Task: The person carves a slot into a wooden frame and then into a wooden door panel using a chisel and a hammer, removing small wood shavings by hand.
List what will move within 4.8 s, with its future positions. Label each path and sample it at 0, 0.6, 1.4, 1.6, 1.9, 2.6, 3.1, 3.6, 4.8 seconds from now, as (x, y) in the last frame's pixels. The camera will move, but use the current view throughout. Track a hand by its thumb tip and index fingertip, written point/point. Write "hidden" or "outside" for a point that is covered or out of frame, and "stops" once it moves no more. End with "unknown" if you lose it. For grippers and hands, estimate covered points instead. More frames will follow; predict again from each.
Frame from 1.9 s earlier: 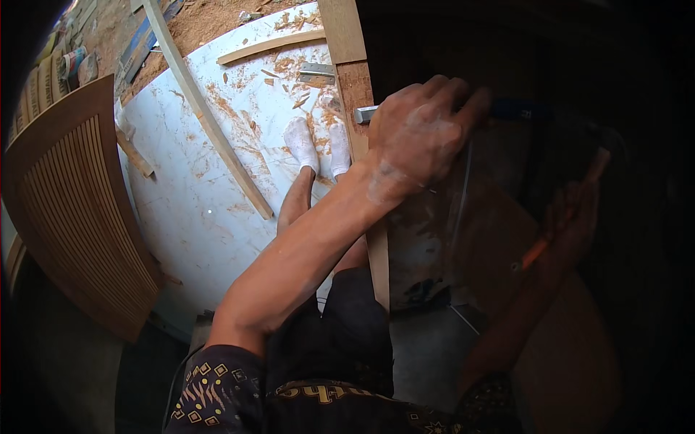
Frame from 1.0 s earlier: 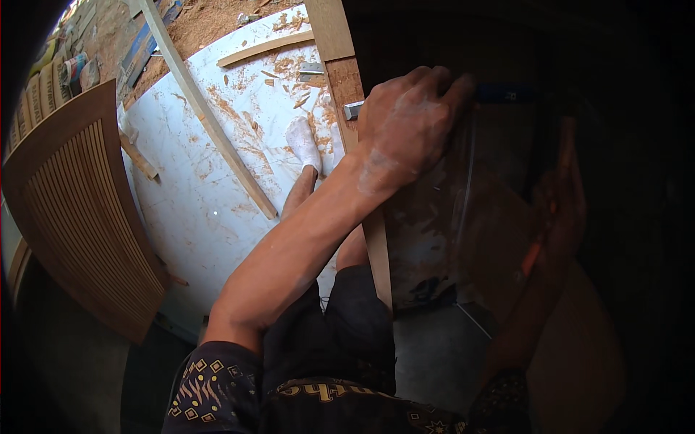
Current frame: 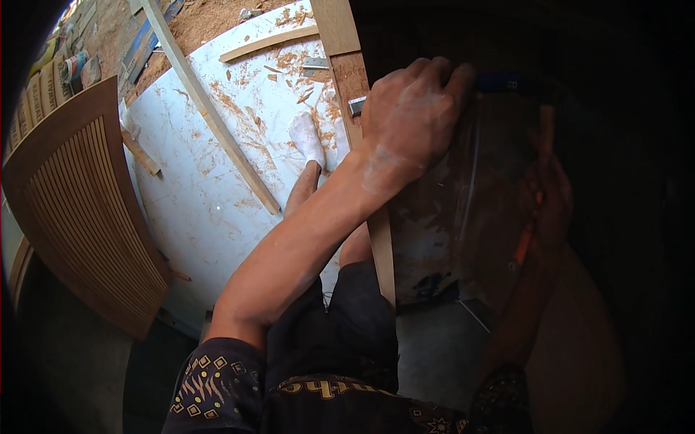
blue-handled chisel: (451, 90) (447, 90) (452, 94) (453, 98) (452, 99) (451, 87) (439, 78) (500, 105) (467, 117)
claw hammer with orange handle: (542, 168) (508, 107) (506, 107) (511, 111) (515, 109) (502, 92) (478, 72) (541, 120) (524, 124)
left hand: (452, 101)/(468, 70) (351, 118)/(353, 80) (340, 105)/(346, 101) (337, 106)/(343, 101) (342, 121)/(339, 94) (351, 135)/(344, 105) (348, 134)/(349, 101) (356, 142)/(360, 133) (479, 134)/(473, 108)
right hand: (541, 158)/(532, 146) (509, 59)/(496, 65) (508, 72)/(503, 73) (516, 78)/(513, 78) (518, 75)/(513, 74) (510, 54)/(499, 60) (486, 35)/(461, 45) (561, 99)/(547, 90) (529, 93)/(516, 96)

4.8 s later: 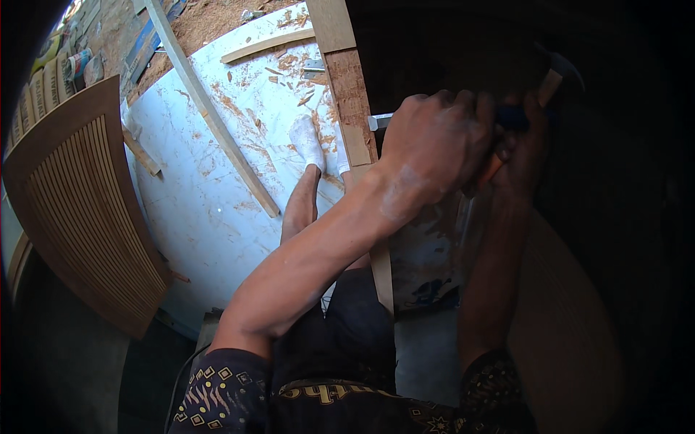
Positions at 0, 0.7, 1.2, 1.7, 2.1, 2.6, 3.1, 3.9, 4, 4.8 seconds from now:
blue-handled chisel: (467, 117) (468, 119) (472, 114) (465, 112) (460, 107) (458, 100) (452, 102) (448, 110) (444, 108) (470, 119)
claw hammer with orange handle: (526, 125) (529, 124) (563, 198) (561, 184) (568, 183) (560, 177) (546, 179) (495, 123) (492, 119) (527, 142)
left hand: (480, 135)/(473, 107) (488, 130)/(487, 105) (468, 124)/(479, 100) (452, 117)/(473, 92) (451, 115)/(467, 88) (468, 106)/(463, 83) (458, 107)/(456, 89) (353, 139)/(372, 103) (346, 140)/(365, 111) (478, 128)/(481, 101)
right hand: (531, 93)/(517, 96) (539, 98)/(525, 95) (574, 192)/(566, 166) (569, 171)/(563, 146) (566, 170)/(560, 148) (562, 164)/(551, 144) (560, 165)/(553, 143) (495, 81)/(483, 91) (492, 81)/(480, 91) (530, 97)/(517, 100)

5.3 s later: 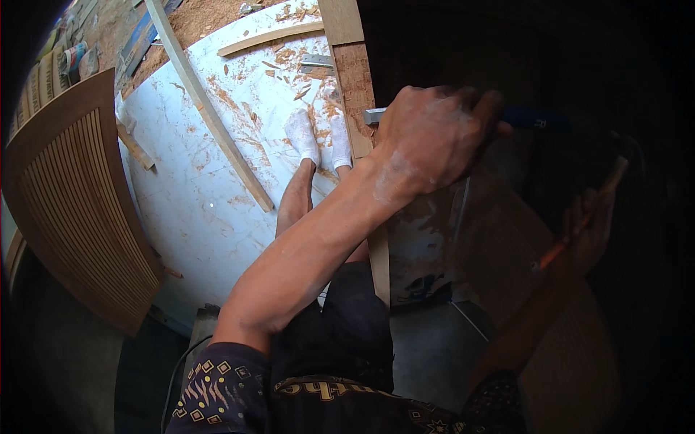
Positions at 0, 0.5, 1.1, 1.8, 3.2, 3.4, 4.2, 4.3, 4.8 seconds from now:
blue-handled chisel: (472, 115) (460, 109) (459, 100) (449, 99) (434, 94) (432, 90) (474, 111) (473, 115) (462, 121)
claw hammer with orange handle: (592, 206) (559, 189) (561, 177) (550, 171) (506, 98) (496, 87) (535, 140) (534, 142) (529, 138)
left hand: (501, 129)/(483, 110) (483, 114)/(469, 101) (475, 105)/(462, 92) (471, 102)/(458, 91) (360, 143)/(339, 120) (354, 135)/(347, 118) (351, 129)/(348, 106) (354, 132)/(354, 115) (452, 164)/(464, 122)
right hand: (609, 185)/(605, 160) (572, 176)/(566, 153) (564, 165)/(557, 144) (560, 161)/(552, 140) (501, 62)/(493, 63) (498, 51)/(489, 54) (545, 101)/(535, 105) (543, 102)/(538, 107) (529, 97)/(529, 103)

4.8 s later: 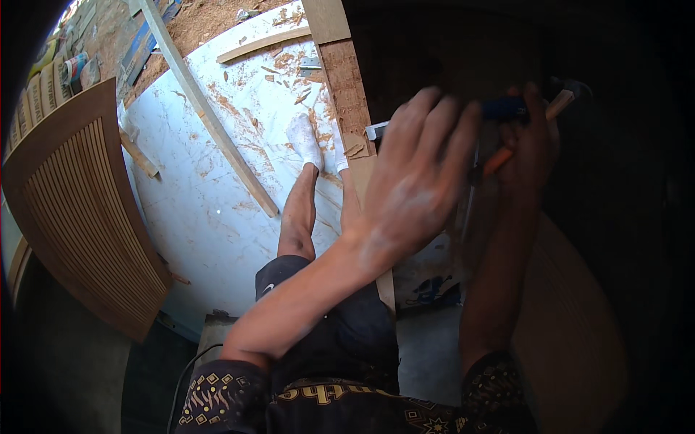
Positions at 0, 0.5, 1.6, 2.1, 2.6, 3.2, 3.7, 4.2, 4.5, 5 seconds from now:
blue-handled chisel: (465, 114) (463, 121) (459, 112) (459, 111) (456, 110) (436, 96) (458, 114) (461, 120) (460, 119) (454, 110)
claw hammer with orange handle: (532, 128) (548, 155) (566, 183) (561, 184) (543, 181) (500, 100) (530, 127) (534, 143) (545, 150) (557, 195)
left hand: (456, 155)/(464, 110) (494, 131)/(486, 108) (482, 120)/(481, 91) (487, 120)/(479, 96) (485, 114)/(472, 95) (415, 130)/(421, 93) (304, 151)/(297, 139) (497, 132)/(496, 101) (497, 129)/(491, 102) (495, 121)/(484, 100)
right hand: (529, 87)/(530, 93) (567, 123)/(550, 113) (562, 173)/(555, 153) (563, 171)/(555, 154) (550, 166)/(538, 160) (488, 61)/(486, 65) (521, 80)/(524, 85) (537, 97)/(521, 103) (558, 111)/(536, 103) (574, 190)/(560, 169)

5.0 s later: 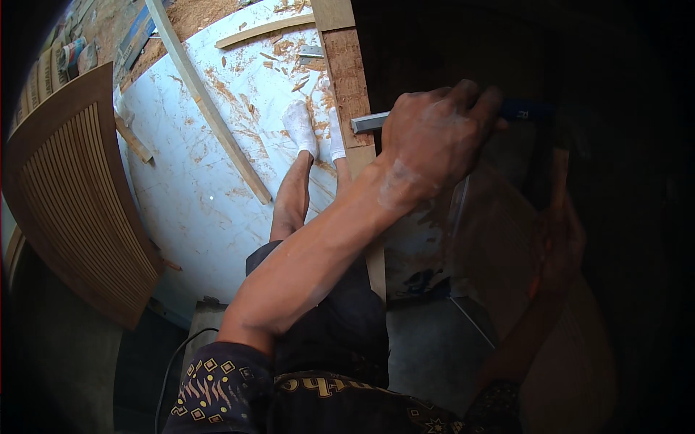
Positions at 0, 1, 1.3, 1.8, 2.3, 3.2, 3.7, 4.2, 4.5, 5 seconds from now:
blue-handled chisel: (458, 113) (456, 106) (442, 97) (442, 91) (464, 114) (463, 111) (455, 109) (457, 102) (456, 103) (467, 124)
claw hammer with orange handle: (556, 206) (536, 162) (515, 111) (504, 92) (533, 129) (526, 128) (558, 174) (558, 170) (552, 168) (571, 193)
left hand: (501, 128)/(491, 105) (490, 115)/(481, 90) (423, 131)/(420, 104) (358, 133)/(346, 119) (347, 180)/(343, 154) (471, 131)/(487, 93) (461, 125)/(482, 90) (462, 110)/(481, 82) (465, 112)/(481, 82) (488, 139)/(498, 108)
right hand: (574, 203)/(561, 179) (541, 125)/(525, 127) (518, 65)/(507, 70) (510, 58)/(500, 60) (540, 88)/(536, 90) (532, 87)/(524, 89) (565, 159)/(550, 143) (559, 157)/(539, 144) (563, 158)/(544, 139) (588, 176)/(572, 153)

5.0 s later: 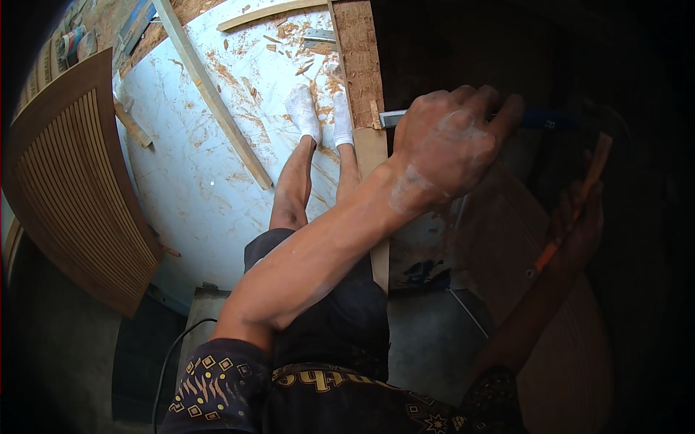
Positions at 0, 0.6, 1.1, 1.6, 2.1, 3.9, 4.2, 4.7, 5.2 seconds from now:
blue-handled chisel: (483, 116) (479, 111) (478, 106) (476, 104) (476, 103) (453, 188) (306, 219) (238, 220) (275, 181)
claw hammer with orange handle: (582, 195) (564, 191) (571, 198) (574, 193) (562, 195) (484, 246) (400, 281) (302, 138) (306, 95)
left hand: (504, 133)/(517, 102) (505, 126)/(513, 99) (499, 118)/(511, 86) (490, 117)/(503, 86) (481, 116)/(501, 85) (329, 179)/(320, 167) (279, 209)/(312, 204) (231, 210)/(241, 214) (272, 179)/(279, 182)
right hand: (601, 180)/(585, 155) (582, 187)/(569, 162) (583, 184)/(567, 167) (581, 175)/(567, 157) (565, 180)/(548, 163) (520, 218)/(502, 206) (419, 270)/(403, 241) (299, 144)/(306, 134) (299, 102)/(310, 86)

